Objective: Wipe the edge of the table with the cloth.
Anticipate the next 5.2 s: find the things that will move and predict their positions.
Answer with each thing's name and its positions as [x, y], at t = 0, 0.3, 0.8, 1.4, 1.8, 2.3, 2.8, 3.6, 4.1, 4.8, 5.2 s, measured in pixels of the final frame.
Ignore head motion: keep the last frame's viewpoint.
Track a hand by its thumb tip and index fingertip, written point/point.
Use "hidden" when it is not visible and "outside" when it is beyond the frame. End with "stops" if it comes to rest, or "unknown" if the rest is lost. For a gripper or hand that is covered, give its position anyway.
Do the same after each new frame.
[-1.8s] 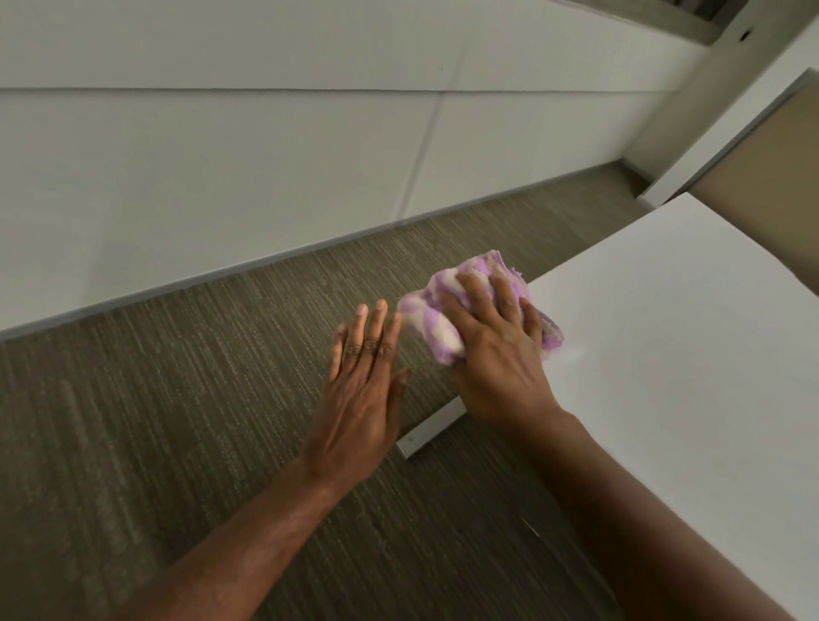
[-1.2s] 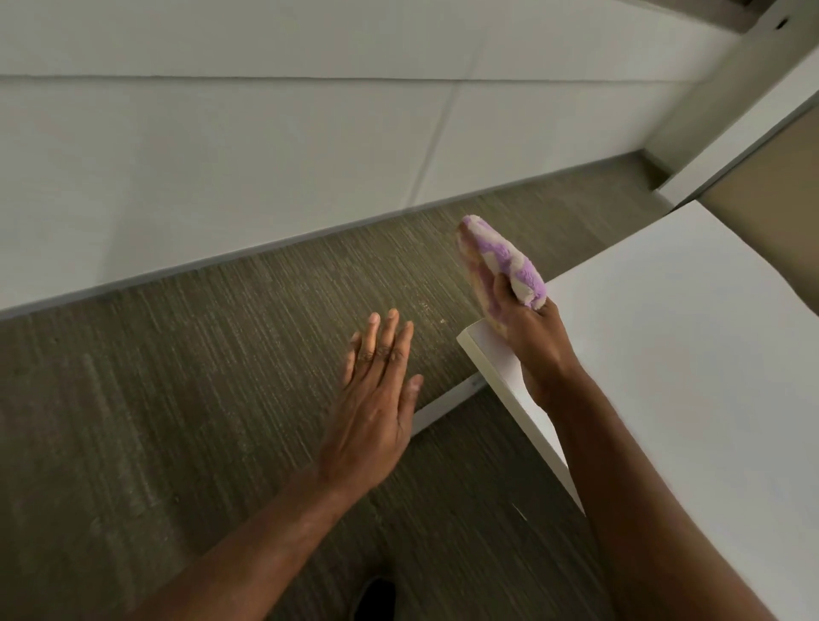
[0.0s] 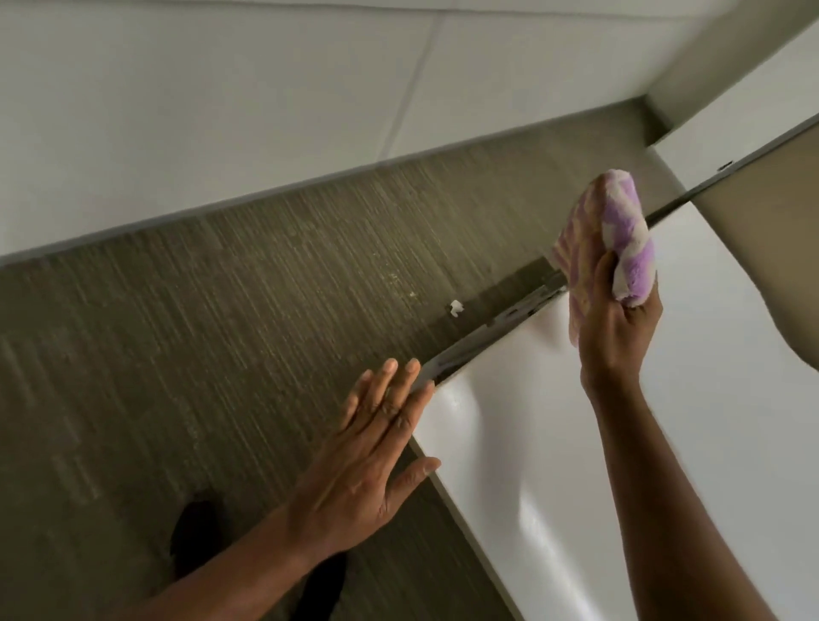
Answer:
purple and cream zigzag cloth: [609, 247] [605, 227] [574, 246] [548, 269] [546, 278] [543, 279] [532, 288] [502, 311] [464, 337] [409, 372] [389, 385]
left hand: [435, 452]/[419, 375] [434, 446]/[425, 375] [428, 458]/[454, 408] [418, 453]/[458, 426] [415, 464]/[464, 440] [436, 494]/[466, 444] [453, 493]/[472, 433] [471, 493]/[468, 418] [467, 503]/[461, 419] [462, 540]/[435, 430] [448, 556]/[407, 439]
right hand: [605, 252]/[618, 216] [596, 238]/[614, 213] [596, 258]/[605, 228] [536, 276]/[534, 273] [527, 278]/[529, 286] [532, 282]/[529, 289] [529, 294]/[518, 293] [490, 321]/[492, 319] [453, 351]/[457, 343] [393, 385]/[408, 380] [380, 405]/[384, 397]

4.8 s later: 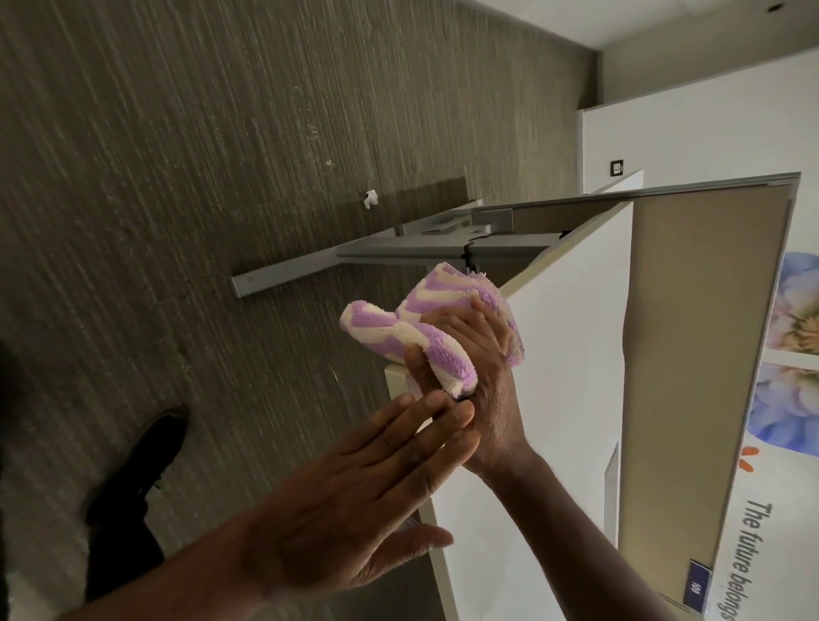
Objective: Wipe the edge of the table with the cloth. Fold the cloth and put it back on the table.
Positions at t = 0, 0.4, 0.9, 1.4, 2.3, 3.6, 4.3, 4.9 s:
purple and cream zigzag cloth: [430, 328] [410, 342] [403, 364] [451, 388] [555, 497] [721, 533] [710, 595] [692, 563]
left hand: [451, 520]/[465, 417] [435, 536]/[445, 430] [389, 491]/[364, 388] [344, 425]/[296, 339] [580, 531]/[536, 472] outside/[742, 452] outside/[655, 506] [682, 556]/[675, 473]
right hand: [420, 346]/[414, 329] [404, 371]/[389, 348] [391, 395]/[368, 368] [444, 428]/[431, 379] outside/[548, 479] [769, 553]/[656, 472] outside/[713, 601] [734, 620]/[705, 586]

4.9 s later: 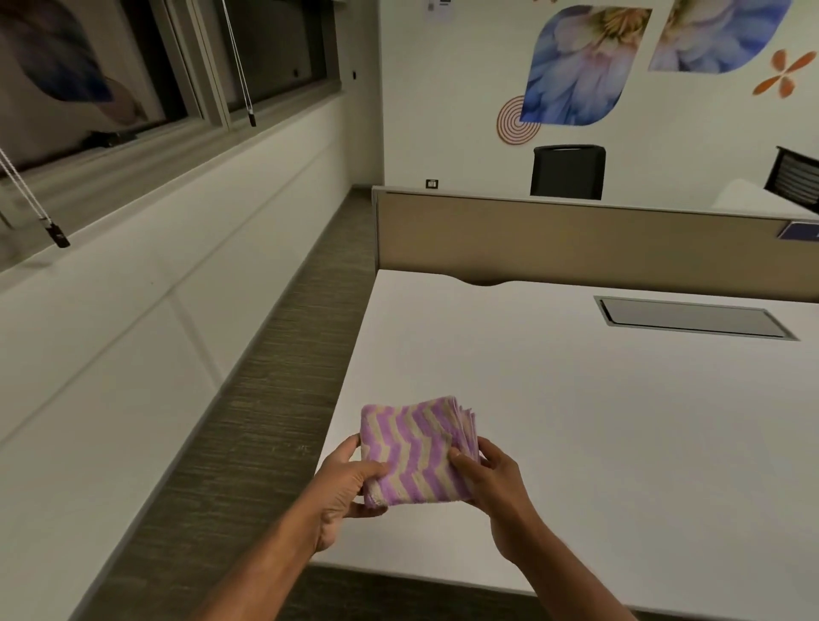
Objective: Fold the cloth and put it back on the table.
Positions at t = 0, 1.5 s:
purple and cream zigzag cloth: [417, 452] [417, 302]
left hand: [392, 467]/[379, 435] [399, 310]/[390, 295]
right hand: [451, 445]/[454, 438] [438, 310]/[442, 306]

